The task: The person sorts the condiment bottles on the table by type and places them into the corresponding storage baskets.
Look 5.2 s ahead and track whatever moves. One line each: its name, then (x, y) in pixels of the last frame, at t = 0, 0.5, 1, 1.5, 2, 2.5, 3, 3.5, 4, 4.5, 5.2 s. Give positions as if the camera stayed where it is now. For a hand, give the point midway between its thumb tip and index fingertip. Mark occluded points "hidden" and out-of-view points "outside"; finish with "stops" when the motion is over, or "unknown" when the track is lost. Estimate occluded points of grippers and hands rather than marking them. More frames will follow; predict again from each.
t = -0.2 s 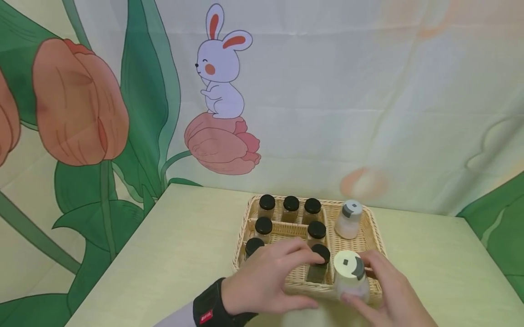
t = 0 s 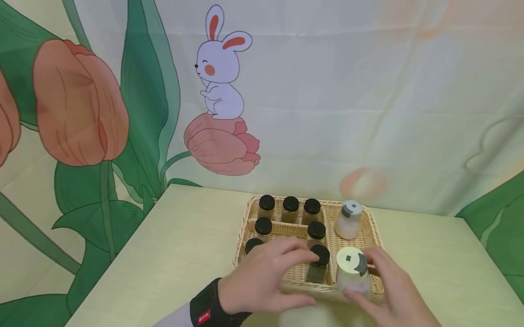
clear shaker with pale yellow lid: (353, 272) (360, 262) (362, 253) (363, 244) (363, 237) (359, 241) (354, 248) (354, 252) (353, 251) (355, 255) (356, 256)
left hand: (314, 276) (288, 267) (258, 253) (246, 253) stops
right hand: (341, 268) (349, 261) (353, 253) (354, 242) (355, 234) (351, 238) (347, 244) (348, 249) (345, 246) (347, 250) (349, 253)

